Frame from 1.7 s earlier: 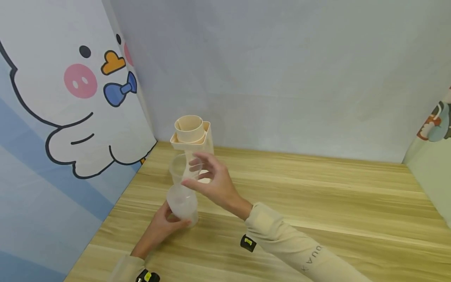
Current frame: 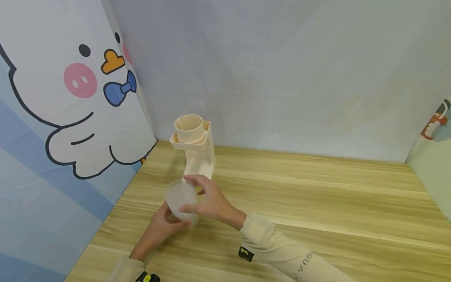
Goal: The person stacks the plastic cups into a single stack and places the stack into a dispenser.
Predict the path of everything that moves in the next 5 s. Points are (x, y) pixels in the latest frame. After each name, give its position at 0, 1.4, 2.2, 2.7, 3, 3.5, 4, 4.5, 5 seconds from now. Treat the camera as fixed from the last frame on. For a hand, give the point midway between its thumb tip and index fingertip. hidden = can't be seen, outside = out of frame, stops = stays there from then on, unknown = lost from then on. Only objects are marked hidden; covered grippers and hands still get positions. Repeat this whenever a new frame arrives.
stack of translucent plastic cups: (183, 205) (183, 203) (185, 196) (185, 191) (186, 186) (187, 177) (186, 167) (186, 151) (186, 128)
left hand: (186, 204) (177, 201) (178, 193) (179, 187) (180, 183) (181, 173) (180, 163) (177, 146) (176, 127)
right hand: (182, 189) (188, 193) (190, 185) (192, 180) (192, 176) (192, 167) (192, 156) (190, 140) (191, 119)

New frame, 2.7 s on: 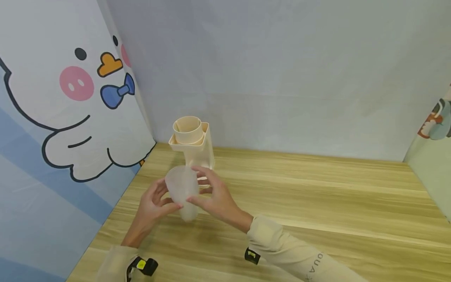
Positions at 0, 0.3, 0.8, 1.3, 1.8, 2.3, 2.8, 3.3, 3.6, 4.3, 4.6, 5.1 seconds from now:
stack of translucent plastic cups: (183, 192) (184, 187) (185, 177) (184, 168) (183, 151) (183, 129) (178, 107) (178, 94) (181, 102) (183, 110) (184, 112) (185, 115)
left hand: (177, 188) (178, 184) (178, 174) (178, 164) (174, 147) (173, 128) (168, 105) (169, 94) (170, 97) (172, 104) (170, 100) (171, 104)
right hand: (189, 181) (189, 176) (189, 167) (189, 156) (187, 140) (187, 119) (183, 96) (183, 86) (187, 91) (189, 99) (189, 101) (189, 105)

